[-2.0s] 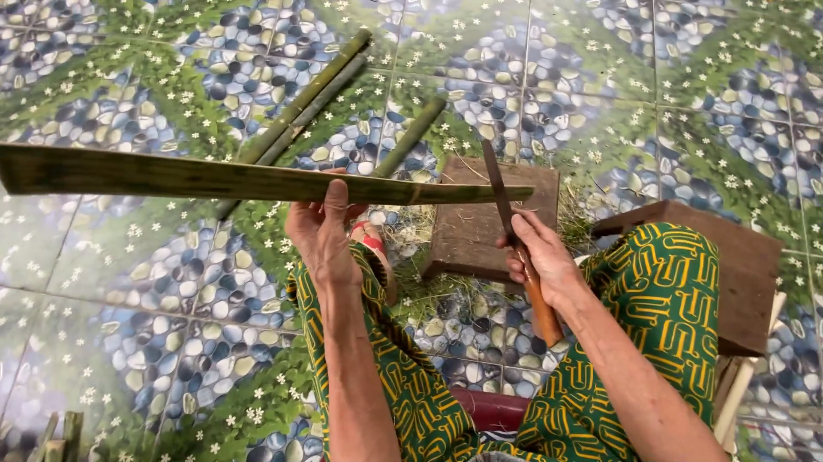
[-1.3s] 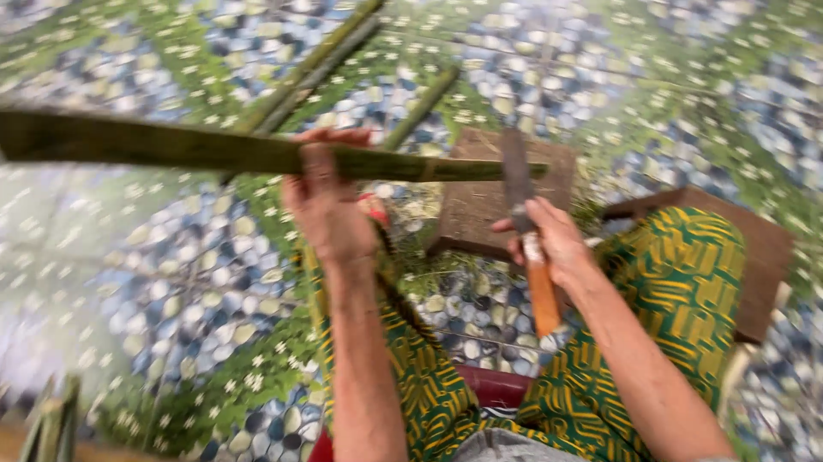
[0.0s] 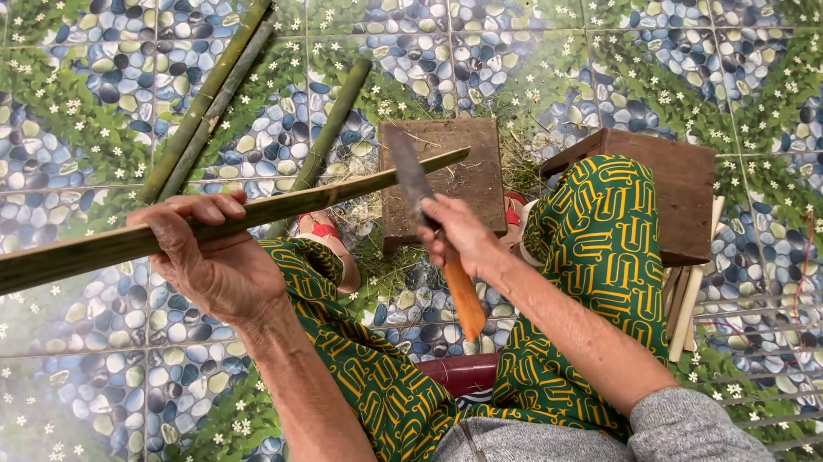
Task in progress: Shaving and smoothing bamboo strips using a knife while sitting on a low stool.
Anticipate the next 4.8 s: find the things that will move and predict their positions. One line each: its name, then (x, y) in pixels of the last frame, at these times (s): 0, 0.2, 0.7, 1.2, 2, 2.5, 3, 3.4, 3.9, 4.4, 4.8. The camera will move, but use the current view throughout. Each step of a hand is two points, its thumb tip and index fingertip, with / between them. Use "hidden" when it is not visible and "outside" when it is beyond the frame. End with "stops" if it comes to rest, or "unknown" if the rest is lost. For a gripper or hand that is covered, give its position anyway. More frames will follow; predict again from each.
long split bamboo strip: (251, 213) (252, 213) (250, 219) (249, 228) (263, 238) (267, 242) (250, 237) (250, 233) (249, 212) (238, 226) (240, 226)
knife with orange wooden handle: (435, 231) (429, 232) (404, 256) (429, 240) (424, 261) (435, 250) (442, 241) (435, 228) (445, 226) (445, 256) (432, 275)
left hand: (161, 215)/(183, 225) (163, 213)/(187, 222) (169, 224)/(195, 231) (167, 228)/(191, 239) (217, 268)/(224, 266) (231, 277)/(231, 273) (153, 234)/(181, 252) (165, 228)/(180, 240) (195, 203)/(176, 200) (126, 232)/(137, 212) (131, 227)/(146, 211)
right hand: (426, 205)/(414, 215) (418, 212)/(413, 223) (388, 236)/(386, 254) (419, 215)/(408, 229) (409, 236)/(403, 253) (419, 222)/(419, 237) (426, 218)/(425, 221) (422, 209)/(405, 204) (436, 211)/(431, 212) (429, 236)/(429, 246) (416, 258)/(418, 270)

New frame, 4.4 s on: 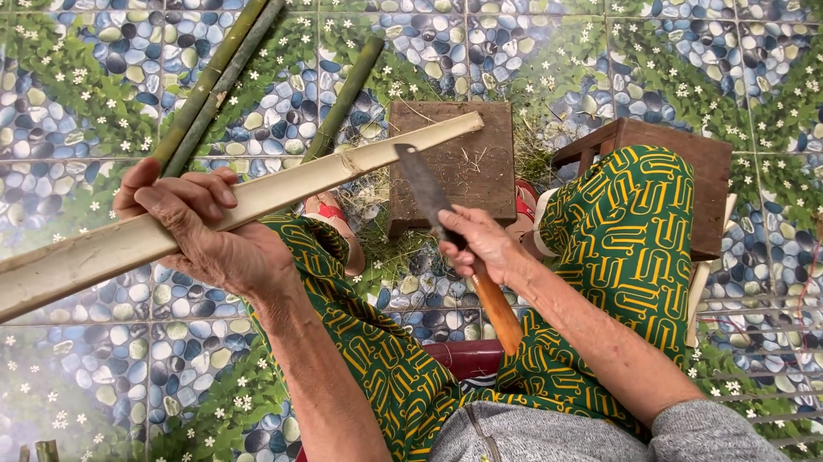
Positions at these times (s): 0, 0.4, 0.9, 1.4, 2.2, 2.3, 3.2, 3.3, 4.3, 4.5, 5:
long split bamboo strip: (257, 196) (259, 196) (258, 196) (260, 194) (278, 178) (281, 176) (283, 175) (286, 173) (274, 184) (262, 185) (254, 186)
knife with orange wooden handle: (457, 241) (443, 259) (441, 264) (452, 237) (458, 200) (464, 198) (461, 205) (458, 205) (477, 192) (464, 200) (449, 174)
left hand: (146, 195)/(157, 176) (152, 190)/(166, 175) (155, 189)/(171, 176) (160, 189)/(172, 172) (246, 154)/(249, 156) (254, 152)/(246, 157) (246, 150)/(215, 171) (254, 146)/(224, 169) (209, 176)/(150, 214) (186, 182)/(136, 223) (202, 166)/(196, 181)
right hand: (442, 220)/(441, 231) (428, 242)/(429, 254) (425, 247)/(427, 260) (442, 218)/(437, 228) (446, 180)/(436, 176) (451, 177)/(444, 174) (448, 172)/(445, 175) (447, 170)/(446, 177) (468, 165)/(463, 172) (454, 173)/(448, 183) (436, 154)/(431, 151)

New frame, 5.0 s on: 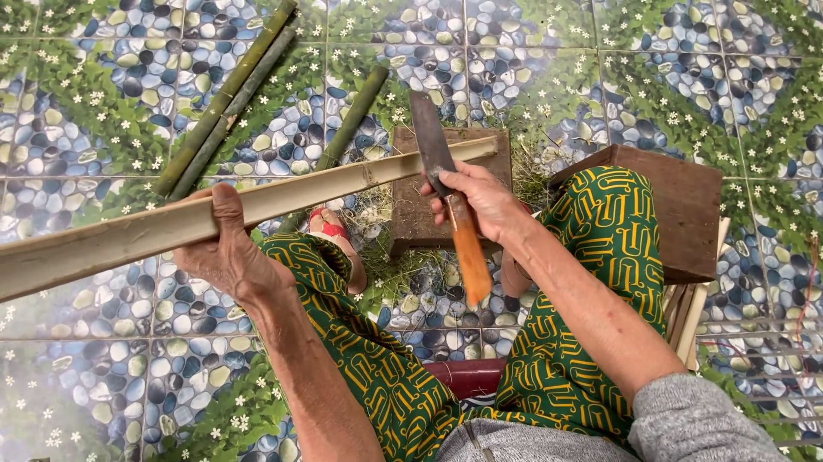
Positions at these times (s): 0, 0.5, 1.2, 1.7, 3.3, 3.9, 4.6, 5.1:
long split bamboo strip: (264, 203) (264, 203) (276, 200) (278, 198) (312, 184) (315, 184) (296, 185) (285, 198)
knife with orange wooden handle: (449, 193) (433, 222) (426, 222) (423, 225) outside (630, 179) (464, 196) (466, 205)
left hand: (216, 184)/(209, 198) (212, 188)/(208, 202) (233, 183)/(226, 197) (238, 182)/(229, 193) (244, 173)/(224, 185) (245, 171)/(231, 185) (262, 169)/(246, 180) (275, 166)/(265, 162)
right hand: (436, 174)/(431, 171) (425, 196)/(418, 199) (419, 196)/(414, 203) (415, 202)/(412, 213) (631, 228)/(486, 113) unknown

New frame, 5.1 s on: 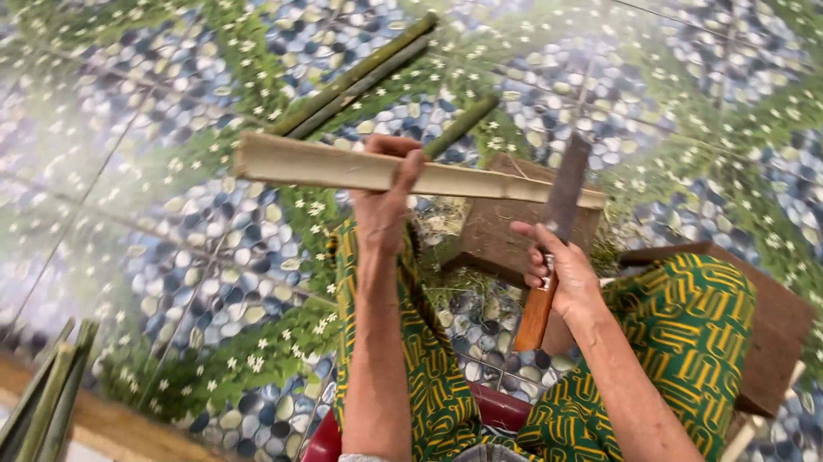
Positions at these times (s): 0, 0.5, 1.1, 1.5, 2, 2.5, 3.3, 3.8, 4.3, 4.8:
long split bamboo strip: (418, 177) (521, 181) (734, 166) (604, 117) (417, 133) (442, 150) (442, 156) (428, 153) (418, 154) (414, 147)
knife with orange wooden handle: (553, 244) (628, 217) outside (679, 105) (626, 147) (542, 245) (497, 221) (527, 230) (526, 230) (530, 222)
left hand: (424, 148)/(413, 142) (448, 156)/(438, 138) (434, 146)/(422, 126) (513, 171)/(490, 121) (463, 157)/(452, 158) (471, 146)/(459, 137) (454, 145)/(427, 142) (443, 139)/(422, 138) (442, 142)/(420, 139) (420, 133)/(424, 134)
right hand: (538, 225)/(520, 225) (613, 195)/(617, 201) (818, 176)/(815, 190) (608, 128)/(600, 151) (582, 162)/(558, 168) (530, 232)/(528, 233) (501, 233)/(496, 206) (521, 238)/(519, 228) (522, 240)/(520, 228) (527, 230)/(523, 214)

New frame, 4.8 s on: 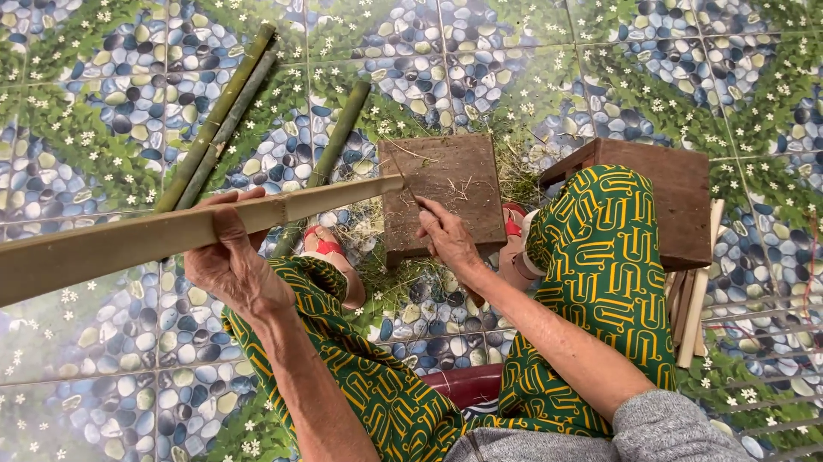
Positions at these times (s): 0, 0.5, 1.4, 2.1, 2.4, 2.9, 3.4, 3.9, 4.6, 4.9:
long split bamboo strip: (225, 219) (249, 214) (250, 213) (258, 212) (265, 215) (280, 217) (280, 218) (270, 218) stops
knife with orange wooden handle: (422, 208) (374, 221) (381, 214) (402, 207) (423, 203) (432, 204) (430, 207) (440, 207) (433, 207) (430, 210)
left hand: (218, 206)/(234, 198) (264, 196)/(242, 188) (290, 201)/(265, 188) (296, 200)/(272, 189) (295, 202)/(271, 189) (302, 210)/(272, 193) (299, 210)/(268, 193) stops
right hand: (421, 217)/(414, 202) (386, 239)/(375, 214) (393, 233)/(383, 210) (414, 217)/(405, 202) (427, 214)/(421, 203) (436, 212)/(431, 198) (435, 212)/(430, 199) (442, 211)/(438, 200) (439, 214)/(435, 205) (436, 217)/(435, 204)

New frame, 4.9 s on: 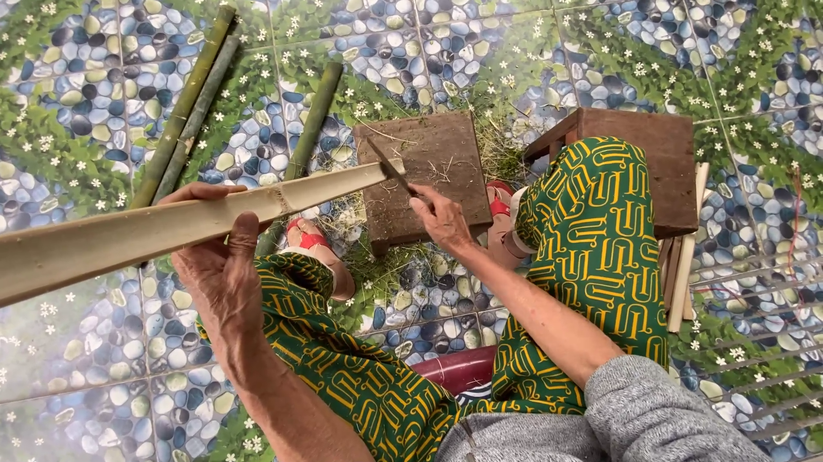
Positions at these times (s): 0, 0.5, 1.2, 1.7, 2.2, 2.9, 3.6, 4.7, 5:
long split bamboo strip: (221, 213) (211, 215) (219, 210) (221, 209) (150, 224) (183, 197) (144, 213) (221, 207) (225, 206)
knife with orange wooden handle: (410, 191) (421, 194) (423, 190) (382, 205) (410, 187) (400, 198) (440, 204) (429, 220) (434, 218)
left hand: (249, 205)/(217, 190) (244, 206)/(212, 190) (245, 203)/(209, 189) (250, 195)/(216, 185) (246, 195)/(211, 186) (279, 195)/(249, 175) (249, 197)/(220, 184) (213, 202)/(183, 198) (226, 200)/(195, 196)
right hand: (417, 198)/(415, 185) (423, 199)/(424, 185) (427, 199)/(427, 185) (386, 219)/(377, 193) (406, 195)/(402, 183) (403, 198)/(394, 187) (435, 197)/(427, 191) (418, 201)/(420, 216) (425, 207)/(421, 217)

